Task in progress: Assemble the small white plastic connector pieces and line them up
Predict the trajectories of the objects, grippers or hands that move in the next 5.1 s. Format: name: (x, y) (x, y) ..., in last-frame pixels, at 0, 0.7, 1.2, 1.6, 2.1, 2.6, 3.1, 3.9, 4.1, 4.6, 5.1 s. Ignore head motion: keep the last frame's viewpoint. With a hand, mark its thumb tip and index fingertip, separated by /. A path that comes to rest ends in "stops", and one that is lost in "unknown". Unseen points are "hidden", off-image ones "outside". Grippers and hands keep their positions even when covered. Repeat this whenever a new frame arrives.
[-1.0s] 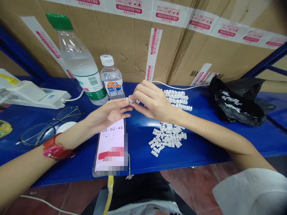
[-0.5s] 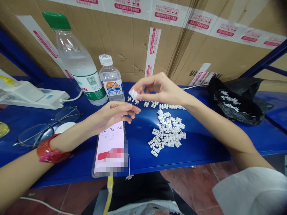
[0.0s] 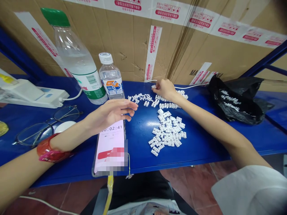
white plastic connector block: hidden hidden hidden (163, 116) (163, 116) (167, 116) (170, 116) (121, 84) (127, 88) (133, 90) (130, 86)
left hand: (134, 102)/(137, 108) (130, 100)/(134, 105) (129, 100)/(133, 104) (129, 101)/(134, 104) (130, 101)/(133, 104) (129, 97)/(133, 104) (131, 99)/(133, 103) (121, 89)/(123, 86) (125, 95)/(128, 86) (129, 103)/(128, 90) (130, 97)/(128, 91)
right hand: (154, 89)/(155, 90) (156, 113)/(158, 108) (165, 113)/(158, 113) (156, 94)/(154, 94) (153, 94)/(153, 92) (160, 118)/(162, 115) (168, 118)/(163, 116) (117, 87)/(118, 86) (142, 87)/(140, 87) (148, 95)/(145, 98) (131, 82)/(133, 82)

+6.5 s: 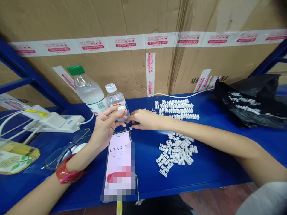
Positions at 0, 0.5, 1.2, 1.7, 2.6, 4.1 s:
white plastic connector block: (121, 108) (123, 109) (127, 114) stops
left hand: (126, 111)/(124, 108) (128, 112)/(125, 109) (131, 116)/(130, 113) stops
right hand: (132, 127)/(127, 125) (131, 130)/(133, 132) (129, 107)/(132, 107) (128, 108)/(127, 111) (128, 108)/(129, 112) (129, 111)/(127, 117)

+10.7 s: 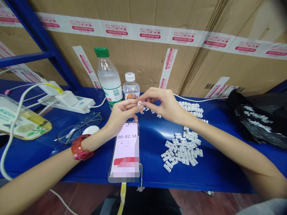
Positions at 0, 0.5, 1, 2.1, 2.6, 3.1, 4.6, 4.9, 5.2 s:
white plastic connector block: (140, 104) (140, 104) (139, 103) (144, 106) (146, 107) (161, 96) hidden hidden hidden
white plastic connector block: hidden hidden hidden hidden hidden hidden (159, 112) (149, 111) (148, 111)
left hand: (146, 108)/(142, 103) (146, 108)/(143, 104) (144, 105)/(141, 104) (149, 108)/(146, 107) (150, 108)/(149, 110) (144, 104)/(147, 104) (151, 111)/(151, 111) (152, 110)/(153, 112) (152, 113)/(153, 111)
right hand: (142, 103)/(139, 104) (143, 102)/(141, 105) (146, 101)/(139, 105) (146, 109)/(141, 106) (147, 113)/(142, 109) (161, 97)/(161, 96) (160, 116)/(161, 114) (149, 114)/(150, 113) (150, 112)/(150, 112)

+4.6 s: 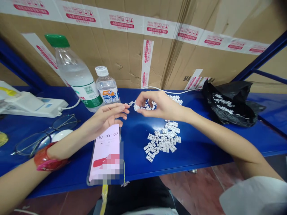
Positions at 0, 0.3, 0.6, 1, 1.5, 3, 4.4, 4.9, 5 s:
white plastic connector block: (136, 107) (125, 107) (124, 107) (122, 103) (123, 105) (118, 101) (124, 109) (125, 111) (124, 112)
tiny white plastic insert: hidden hidden hidden hidden (134, 111) (124, 99) (123, 105) hidden hidden
left hand: (128, 107)/(130, 107) (126, 106)/(131, 108) (127, 109)/(130, 106) (123, 108)/(125, 99) (125, 108)/(127, 99) (117, 99)/(121, 101) (126, 110)/(128, 109) (126, 113)/(129, 113) (126, 114)/(129, 115)
right hand: (137, 111)/(138, 109) (126, 110)/(127, 109) (126, 108)/(126, 108) (138, 106)/(136, 108) (137, 110)/(134, 112) (127, 100)/(128, 101) (128, 103)/(127, 108) (124, 114)/(122, 113) (125, 113)/(122, 115)

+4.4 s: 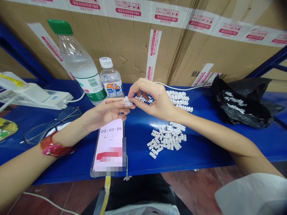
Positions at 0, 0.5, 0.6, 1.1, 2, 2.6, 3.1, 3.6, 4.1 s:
white plastic connector block: (128, 102) (129, 104) (129, 105) (130, 109) (127, 99) (127, 98) (126, 96) (127, 98) (126, 99)
left hand: (130, 104)/(132, 103) (131, 107)/(133, 107) (130, 108)/(133, 109) (130, 112)/(133, 111) (127, 100)/(131, 98) (127, 100)/(129, 97) (128, 98)/(131, 95) (128, 99)/(128, 98) (129, 100)/(129, 98)
right hand: (133, 96)/(131, 101) (128, 107)/(126, 107) (129, 107)/(126, 109) (129, 106)/(128, 110) (139, 102)/(138, 104) (139, 101)/(137, 104) (130, 97)/(131, 96) (127, 98)/(129, 96) (130, 100)/(126, 101)

